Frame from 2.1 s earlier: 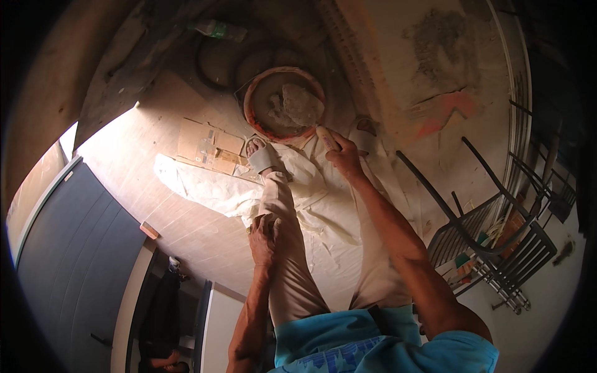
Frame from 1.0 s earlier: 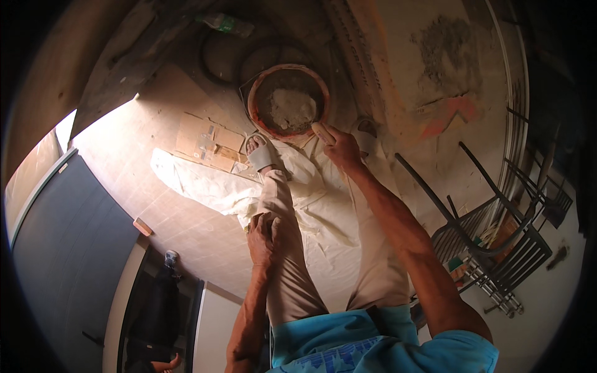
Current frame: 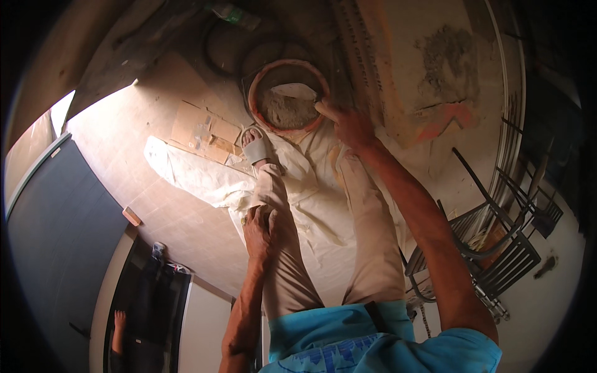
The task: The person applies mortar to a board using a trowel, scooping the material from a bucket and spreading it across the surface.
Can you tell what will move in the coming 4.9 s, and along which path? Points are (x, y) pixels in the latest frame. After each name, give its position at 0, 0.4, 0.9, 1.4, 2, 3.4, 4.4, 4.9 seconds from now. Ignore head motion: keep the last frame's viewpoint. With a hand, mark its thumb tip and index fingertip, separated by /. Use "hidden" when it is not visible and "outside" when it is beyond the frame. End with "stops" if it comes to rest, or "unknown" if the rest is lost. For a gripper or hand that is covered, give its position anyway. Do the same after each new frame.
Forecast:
wooden-handled metal trowel: (310, 97) (301, 94) (316, 107) (319, 98) (459, 101) (481, 91) (477, 85) (468, 84)
left hand: (275, 213)/(267, 207) (277, 213)/(269, 206) (276, 212)/(268, 206) (277, 210)/(268, 204) (277, 207)/(269, 201) (283, 203)/(275, 198) (247, 265)/(243, 271) (248, 256)/(244, 259)
right hand: (335, 122)/(323, 106) (325, 107)/(313, 95) (346, 114)/(334, 105) (351, 133)/(339, 113) (452, 150)/(462, 131) (476, 124)/(488, 104) (476, 111)/(484, 97) (466, 113)/(475, 96)

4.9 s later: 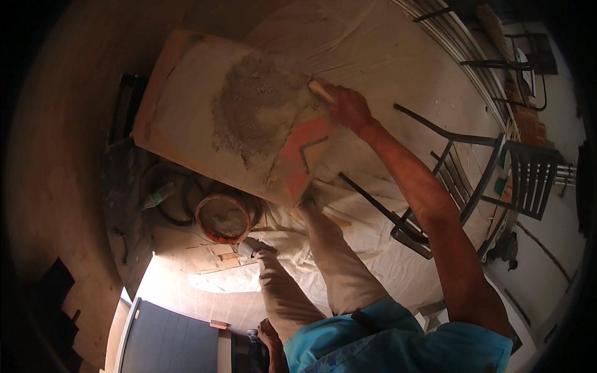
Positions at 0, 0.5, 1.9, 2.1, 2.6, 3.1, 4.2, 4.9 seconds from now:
wooden-handled metal trowel: (305, 81) (299, 100) (308, 96) (298, 110) (299, 83) (294, 74) (288, 80) (284, 65)
left hand: (271, 321)/(271, 323) (265, 315)/(267, 320) (259, 309)/(262, 313) (257, 306)/(260, 309) (255, 310)/(258, 312) (261, 313)/(262, 313) (256, 307)/(258, 309) (262, 316)/(265, 316)
right hand: (332, 105)/(323, 80) (321, 131)/(311, 108) (321, 132)/(319, 106) (310, 144)/(306, 117) (320, 117)/(313, 89) (324, 101)/(310, 77) (316, 104)/(302, 83) (314, 91)/(300, 63)

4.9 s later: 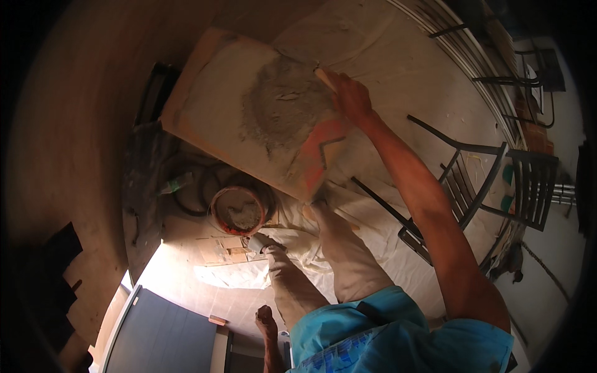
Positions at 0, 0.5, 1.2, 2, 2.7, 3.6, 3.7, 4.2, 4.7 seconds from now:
wooden-handled metal trowel: (312, 68) (309, 63) (302, 80) (308, 74) (326, 98) (301, 111) (301, 112) (304, 119) (305, 124)
left hand: (267, 309)/(269, 310) (274, 306)/(276, 312) (272, 302)/(274, 307) (272, 292)/(270, 289) (270, 286)/(269, 283) (269, 280)/(265, 277) (267, 280)/(262, 278) (267, 276)/(261, 273) (270, 275)/(263, 271)
right hand: (337, 94)/(327, 68) (335, 80)/(321, 65) (328, 100)/(316, 84) (336, 91)/(321, 74) (351, 119)/(339, 94) (324, 132)/(313, 109) (323, 131)/(311, 107) (331, 142)/(319, 121) (331, 152)/(320, 128)

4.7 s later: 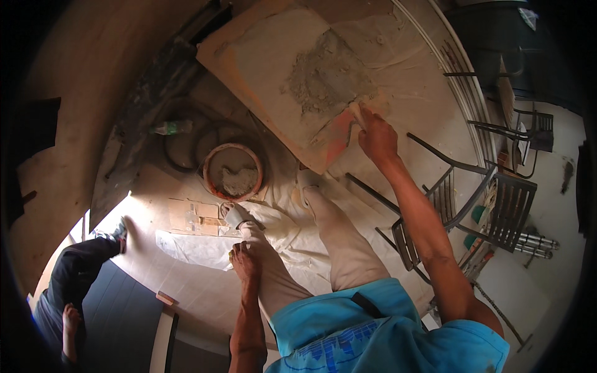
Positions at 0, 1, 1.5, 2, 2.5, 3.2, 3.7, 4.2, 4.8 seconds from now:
wooden-handled metal trowel: (349, 99) (361, 87) (358, 88) (373, 80) (367, 89) (342, 90) (349, 93) (357, 97) (351, 101)
right hand: (365, 130)/(361, 107) (369, 115)/(374, 95) (368, 119)/(369, 97) (381, 106)/(382, 88) (376, 116)/(379, 97) (346, 109)/(345, 105) (358, 123)/(356, 115) (366, 132)/(364, 122) (366, 144)/(361, 126)

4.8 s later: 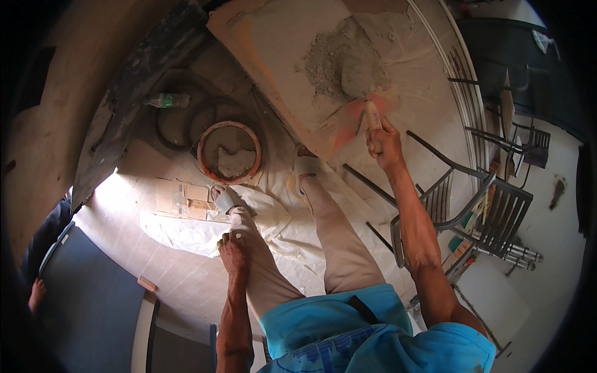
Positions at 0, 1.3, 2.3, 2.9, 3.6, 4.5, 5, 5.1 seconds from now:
wooden-handled metal trowel: (362, 89) (249, 150) (246, 157) (244, 158) (244, 156) (245, 161) (247, 163) (246, 156)
left hand: (243, 238)/(237, 236) (247, 251)/(241, 241) (255, 250)/(245, 244) (254, 249)/(245, 244) stops
right hand: (374, 133)/(368, 116) (284, 170)/(271, 153) (270, 173)/(258, 156) (271, 171)/(260, 156) (272, 170)/(261, 155) (270, 169)/(263, 163) (270, 172)/(266, 164) (272, 168)/(264, 155)

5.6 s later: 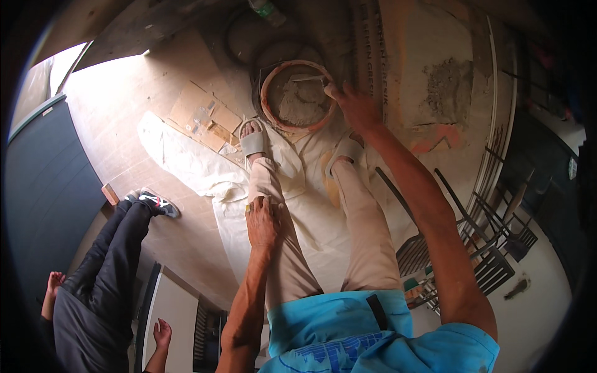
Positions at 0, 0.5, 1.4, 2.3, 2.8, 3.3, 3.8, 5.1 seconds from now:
wooden-handled metal trowel: (319, 81) (328, 109) (319, 82) (332, 96) (321, 91) (322, 118) (335, 86) (438, 128)
right hand: (344, 101)/(335, 90) (351, 120)/(345, 111) (343, 104)/(335, 91) (352, 113)/(345, 103) (341, 111)/(337, 98) (342, 131)/(334, 122) (353, 110)/(350, 99) (425, 166)/(428, 153)

